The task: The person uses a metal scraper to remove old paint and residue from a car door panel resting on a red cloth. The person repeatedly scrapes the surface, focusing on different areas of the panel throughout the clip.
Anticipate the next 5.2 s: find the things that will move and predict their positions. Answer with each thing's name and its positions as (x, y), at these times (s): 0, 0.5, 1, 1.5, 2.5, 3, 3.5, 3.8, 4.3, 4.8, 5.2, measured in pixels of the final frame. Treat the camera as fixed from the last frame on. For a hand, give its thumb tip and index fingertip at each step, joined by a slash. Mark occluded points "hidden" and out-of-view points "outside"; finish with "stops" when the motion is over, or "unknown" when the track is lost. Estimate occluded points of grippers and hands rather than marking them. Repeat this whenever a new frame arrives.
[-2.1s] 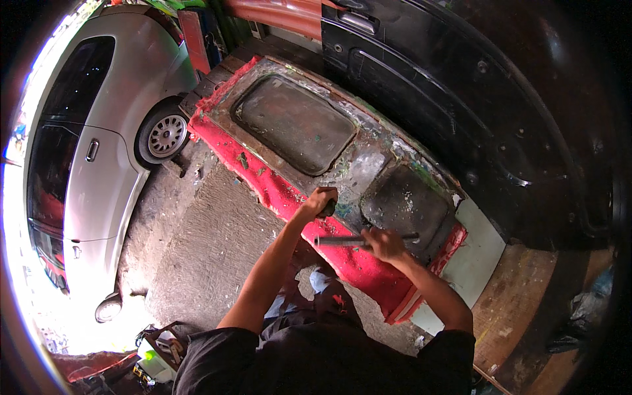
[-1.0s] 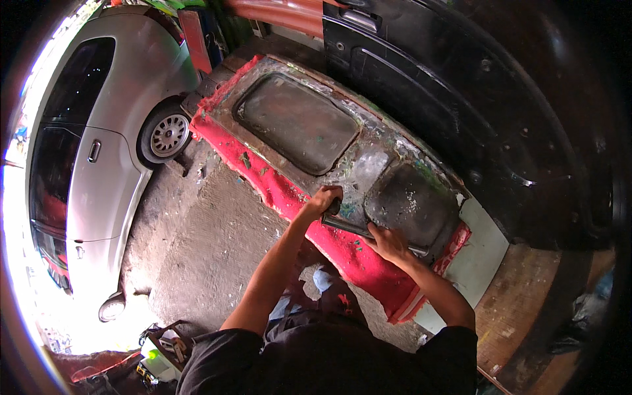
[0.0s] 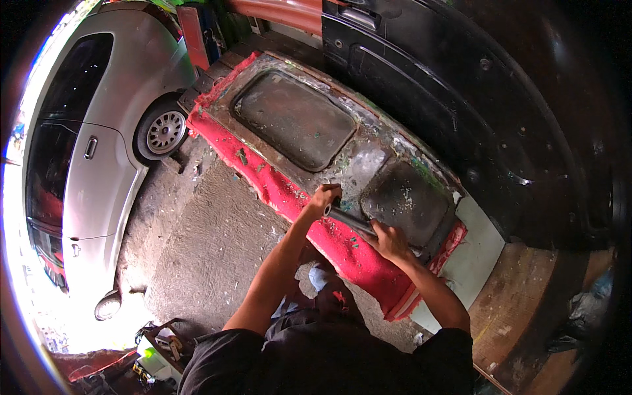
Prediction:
grey metal pipe: (369, 229) (361, 237) (367, 246) (362, 240) (370, 238) (374, 238) (369, 201) (363, 185) (363, 184) (366, 181) (364, 180)
dark-handled metal scraper: (334, 200) (329, 206) (331, 205) (330, 204) (333, 209) (318, 205) (303, 190) (289, 169) (299, 162) (292, 163) (287, 164)
left hand: (338, 195)/(336, 201) (338, 194)/(335, 200) (337, 195)/(335, 200) (337, 192)/(335, 198) (338, 206)/(337, 208) (327, 204)/(316, 189) (298, 181)/(310, 173) (291, 171)/(299, 164) (309, 166)/(306, 170) (302, 165)/(291, 159) (301, 162)/(288, 154)
right hand: (361, 238)/(371, 228) (359, 243)/(367, 230) (363, 248)/(371, 238) (358, 242)/(364, 230) (366, 245)/(374, 232) (369, 244)/(377, 239) (362, 208)/(370, 212) (353, 191)/(363, 199) (354, 189)/(362, 196) (358, 187)/(366, 193) (357, 186)/(365, 191)

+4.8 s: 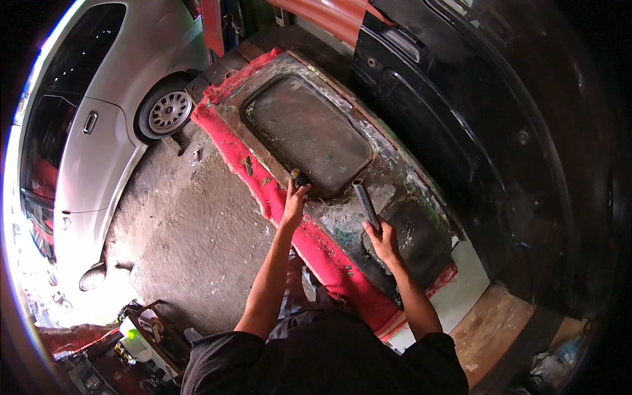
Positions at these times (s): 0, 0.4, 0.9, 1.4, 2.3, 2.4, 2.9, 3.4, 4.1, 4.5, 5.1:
grey metal pipe: (373, 217) (372, 215) (363, 195) (356, 145) (359, 163) (353, 151) (350, 131) (357, 159) (359, 157) (358, 157) (370, 135)
dark-handled metal scraper: (300, 181) (296, 182) (304, 183) (310, 183) (314, 182) (313, 180) (314, 180) (315, 181) (316, 179) (317, 180) (325, 180)
left hand: (311, 186)/(300, 175) (310, 183)/(298, 172) (319, 184)/(308, 177) (325, 186)/(316, 180) (327, 184)/(317, 175) (326, 183)/(317, 175) (326, 183)/(319, 176) (327, 183)/(318, 175) (328, 182)/(319, 175) (329, 181)/(320, 174) (334, 186)/(327, 176)
right hand: (365, 223)/(371, 228) (364, 222)/(370, 226) (357, 204)/(367, 207) (346, 152)/(345, 141) (345, 160)/(346, 152) (345, 155)/(346, 145) (346, 141)/(349, 134) (346, 157)/(344, 147) (348, 156)/(349, 147) (352, 158)/(349, 146) (366, 144)/(368, 136)

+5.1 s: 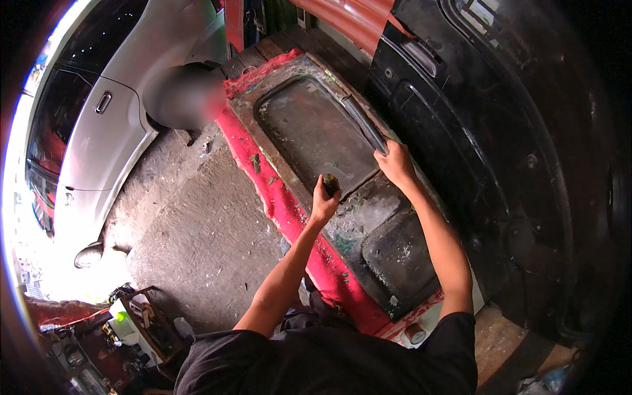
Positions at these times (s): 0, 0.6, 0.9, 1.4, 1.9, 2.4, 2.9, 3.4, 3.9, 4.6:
grey metal pipe: (380, 144) (386, 154) (380, 168) (399, 159) (377, 189) (396, 166) (405, 165) (375, 182) (399, 155) (390, 153)
dark-handled metal scraper: (331, 185) (336, 178) (342, 182) (344, 180) (344, 181) (351, 182) (349, 177) stops
left hand: (340, 191)/(334, 181) (344, 188)/(342, 178) (348, 192)/(347, 183) (349, 191)/(348, 182) (350, 191)/(349, 182) (353, 192)/(354, 181) (351, 189)/(350, 179) (349, 185)/(347, 170) stops
right hand: (375, 153)/(379, 145) (382, 165)/(386, 161) (379, 174)/(385, 168) (386, 169)/(393, 172) (382, 189)/(388, 188) (391, 172)/(396, 172) (395, 171)/(399, 171) (378, 181)/(385, 178) (391, 164)/(398, 162) (383, 162)/(389, 161)

